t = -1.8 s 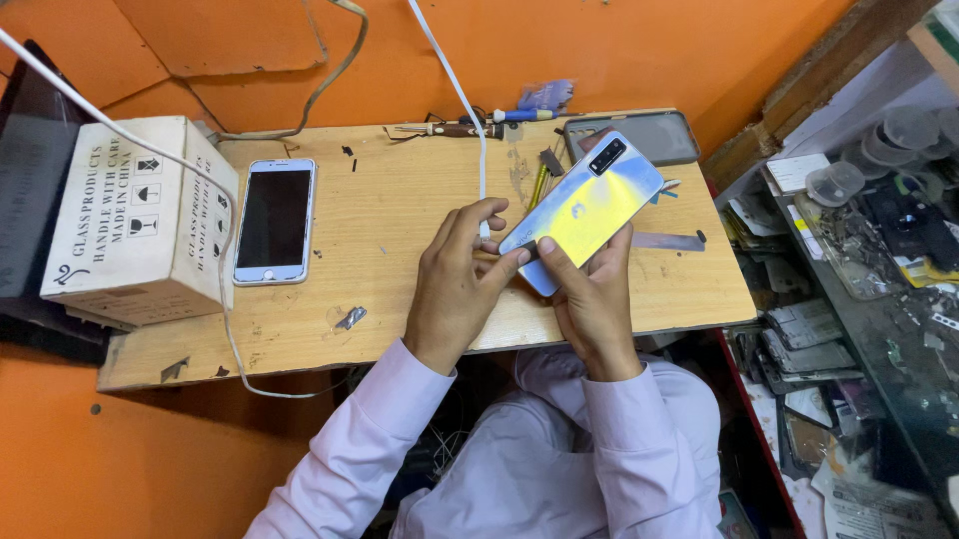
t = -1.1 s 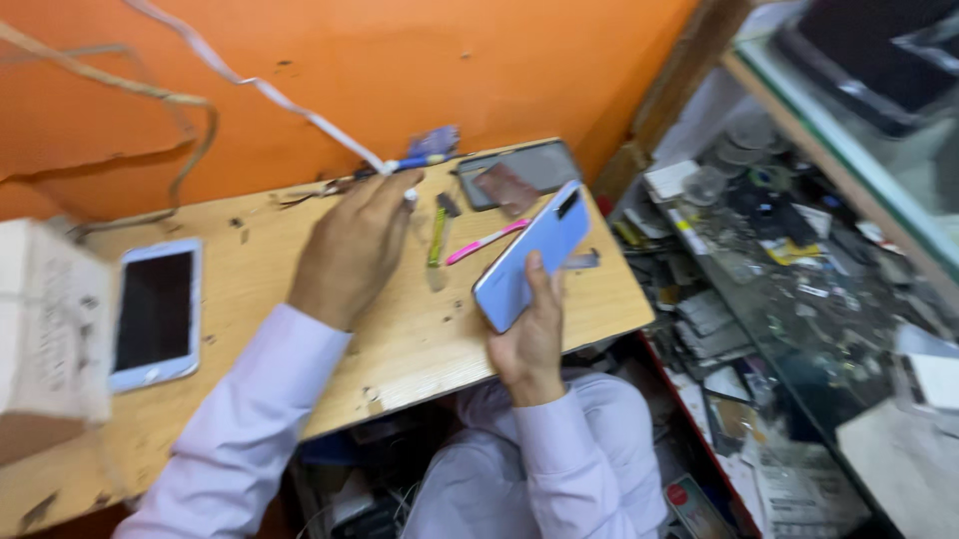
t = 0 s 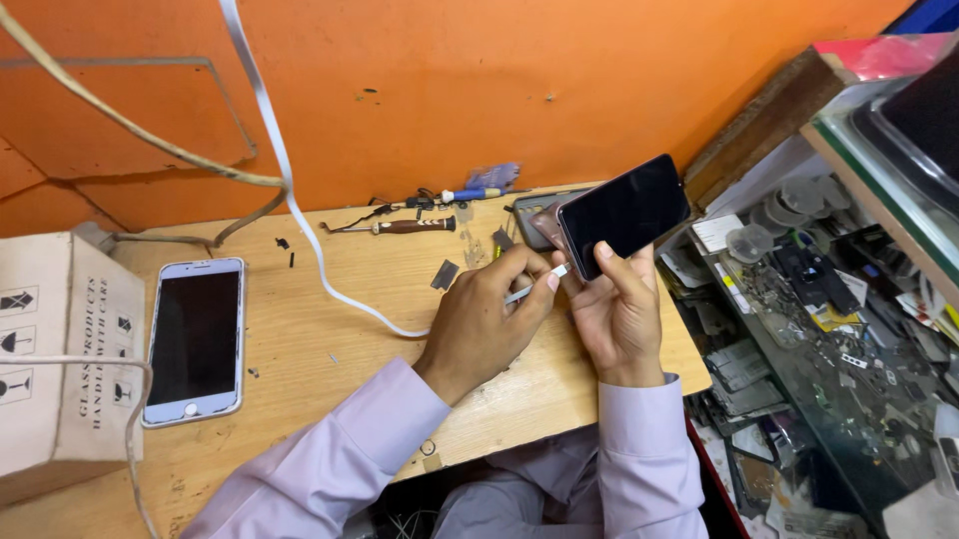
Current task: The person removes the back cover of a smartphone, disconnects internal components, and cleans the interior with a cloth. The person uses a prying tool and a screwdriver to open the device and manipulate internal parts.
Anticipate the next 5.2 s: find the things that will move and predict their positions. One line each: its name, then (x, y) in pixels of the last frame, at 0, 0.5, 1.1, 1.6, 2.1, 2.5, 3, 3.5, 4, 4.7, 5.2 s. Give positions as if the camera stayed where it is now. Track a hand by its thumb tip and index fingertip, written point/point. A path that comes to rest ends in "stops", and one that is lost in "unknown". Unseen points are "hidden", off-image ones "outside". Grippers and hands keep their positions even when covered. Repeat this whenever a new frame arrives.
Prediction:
light blue smartphone: (623, 216) (637, 219) (652, 211) (650, 212) (652, 215) (659, 215) stops
white charging cable: (300, 217) (319, 228) (324, 223) (325, 224) (326, 228) (317, 197) (308, 181) (302, 175) stops
left hand: (554, 279)/(546, 274) (566, 269)/(551, 273) (559, 265)/(548, 271) (554, 267)/(548, 277) (557, 266)/(546, 272) (571, 278)/(554, 260) (574, 283)/(559, 258) (567, 282)/(555, 263) stops
right hand: (597, 246)/(618, 197) (613, 252)/(623, 202) (602, 255)/(634, 207) (595, 261)/(632, 206) (592, 264)/(628, 213) (597, 263)/(646, 211) (608, 270)/(645, 212) (608, 272)/(649, 212) (609, 272)/(645, 213) (625, 270)/(652, 213) (618, 271)/(651, 211)

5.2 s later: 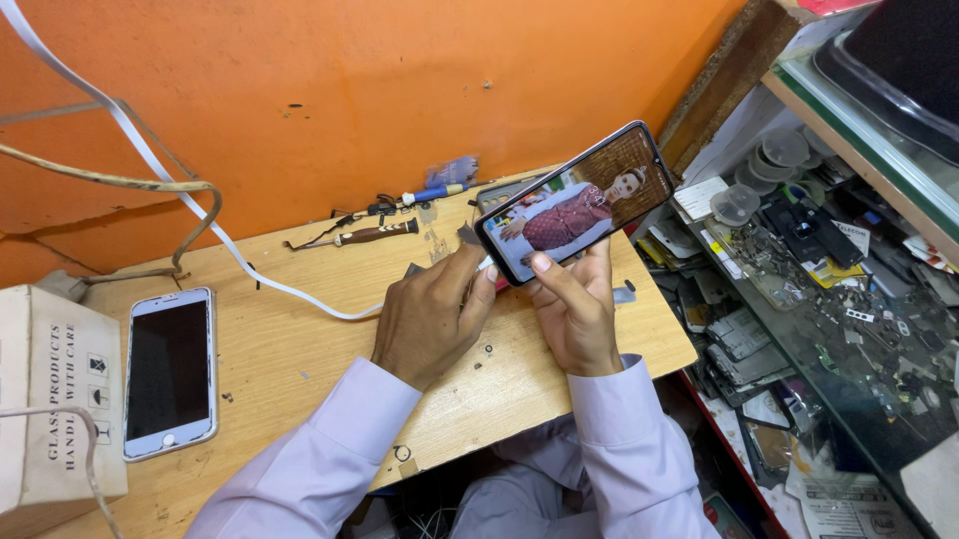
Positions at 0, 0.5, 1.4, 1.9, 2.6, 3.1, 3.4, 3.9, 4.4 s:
white charging cable: (198, 210) (218, 204) (232, 198) (233, 197) (235, 194) (233, 197) (232, 197) (244, 207) (263, 213)

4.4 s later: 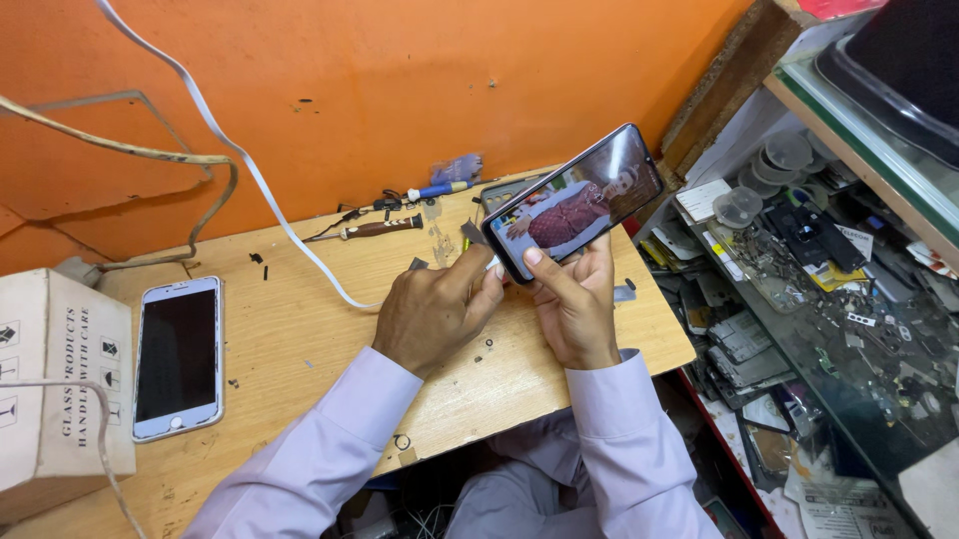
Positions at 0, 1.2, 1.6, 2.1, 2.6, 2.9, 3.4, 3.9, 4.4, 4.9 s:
light blue smartphone: (572, 202) (581, 200) (581, 202) (581, 203) (595, 205) (592, 208) (587, 206) (588, 204) (617, 202) (406, 265)
white charging cable: (271, 202) (257, 187) (259, 189) (265, 201) (228, 221) (236, 226) (236, 229) (235, 229) (180, 238) (167, 217)
left hand: (495, 273)/(486, 265) (495, 271)/(493, 244) (495, 271)/(490, 250) (499, 272)/(492, 252) (479, 251)/(475, 246) (501, 267)/(496, 242) (505, 269)/(495, 250) (502, 270)/(493, 250) (430, 239)/(415, 232) (376, 190)/(444, 194)
right hand: (531, 250)/(560, 203) (533, 250)/(569, 199) (534, 251)/(567, 202) (540, 245)/(569, 203) (553, 241)/(583, 197) (556, 240)/(580, 198) (553, 242)/(574, 199) (545, 246)/(579, 199) (572, 242)/(620, 193) (463, 254)/(429, 243)

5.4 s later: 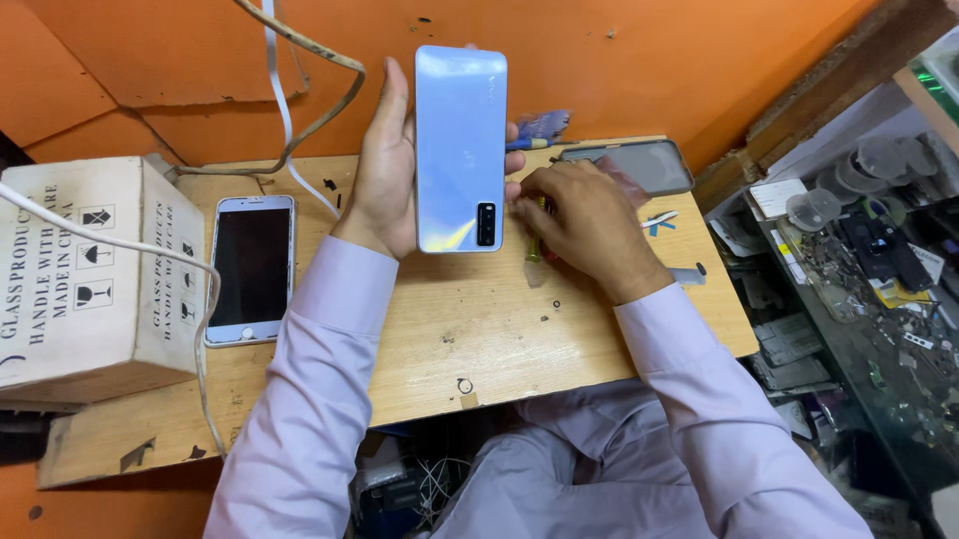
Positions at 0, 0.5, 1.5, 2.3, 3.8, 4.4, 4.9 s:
light blue smartphone: (460, 150) (494, 178) (587, 302) (574, 307) (556, 310) (550, 312) (545, 311)
small flat black prying tool: hidden hidden (677, 257) (666, 248) (649, 244) (641, 243) (632, 244)
left hand: (384, 66)/(489, 79) (452, 95)/(540, 128) (589, 217)/(653, 282) (581, 214)/(639, 291) (582, 205)/(620, 303) (584, 212)/(611, 308) (578, 209)/(602, 309)
right hand: (522, 207)/(536, 200) (520, 224)/(510, 192) (678, 271)/(697, 256) (662, 267)/(684, 251) (642, 263)/(655, 248) (640, 263)/(651, 244) (628, 261)/(645, 250)

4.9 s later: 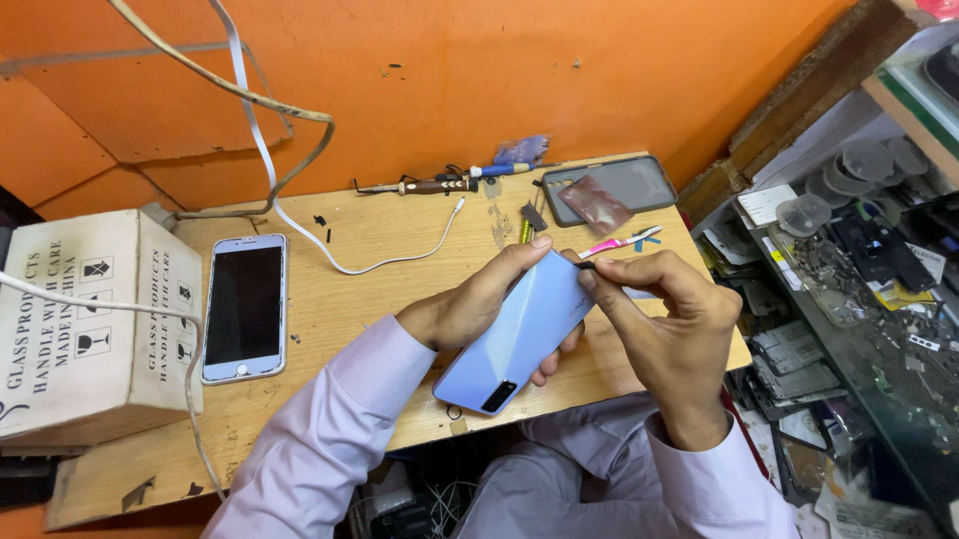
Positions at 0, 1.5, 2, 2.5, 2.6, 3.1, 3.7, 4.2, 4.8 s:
light blue smartphone: (515, 332) (533, 316) (470, 331) (417, 343) (496, 288) (528, 331) (479, 324) stops
small flat black prying tool: (583, 265) (574, 238) (543, 222) (517, 208) (512, 206) (580, 255) (523, 239) stops
small squeeze bottle with nozzle: hidden hidden hidden hidden hidden (793, 513) (598, 246) (570, 240) (590, 247)
left hand: (538, 233)/(571, 326) (533, 215)/(589, 279) unknown
right hand: (590, 279)/(605, 267) (750, 428)/(751, 416) outside outside outside (743, 498)/(836, 495) (604, 260)/(591, 222) (574, 234)/(565, 213) (596, 243)/(586, 222)

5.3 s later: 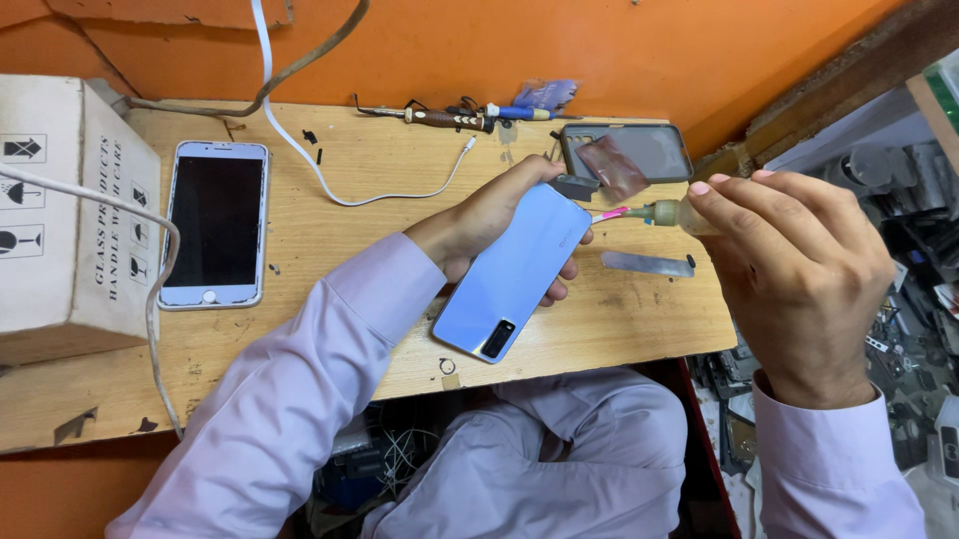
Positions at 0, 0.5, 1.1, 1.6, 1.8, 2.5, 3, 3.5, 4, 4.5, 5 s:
light blue smartphone: (512, 273) (508, 270) (512, 266) (511, 266) (509, 269) (520, 259) (526, 236) (543, 243) (584, 221) (605, 228) (604, 206)
small flat black prying tool: (575, 187) (568, 183) (579, 182) (579, 191) (579, 196) (594, 207) (592, 187) (609, 196) stops
small squeeze bottle with nozzle: (695, 216) (729, 232) (698, 215) stops
left hand: (557, 162)/(585, 242) (552, 161)/(580, 237) (565, 156)/(593, 239) (571, 161)/(599, 226) (576, 159)/(600, 240) (566, 148)/(594, 241) (539, 143)/(597, 204) (573, 210)/(570, 168) (598, 226)/(604, 179) (616, 213)/(636, 176) (599, 221)/(604, 174)
right hand: (693, 212)/(699, 184) (713, 240)/(741, 213) (727, 209)/(781, 202) (596, 201)/(598, 180) (599, 204)/(599, 185) (607, 214)/(607, 185) (608, 198)/(605, 171) (617, 208)/(624, 179) (623, 214)/(626, 183) (620, 208)/(623, 180) (616, 211)/(635, 192)

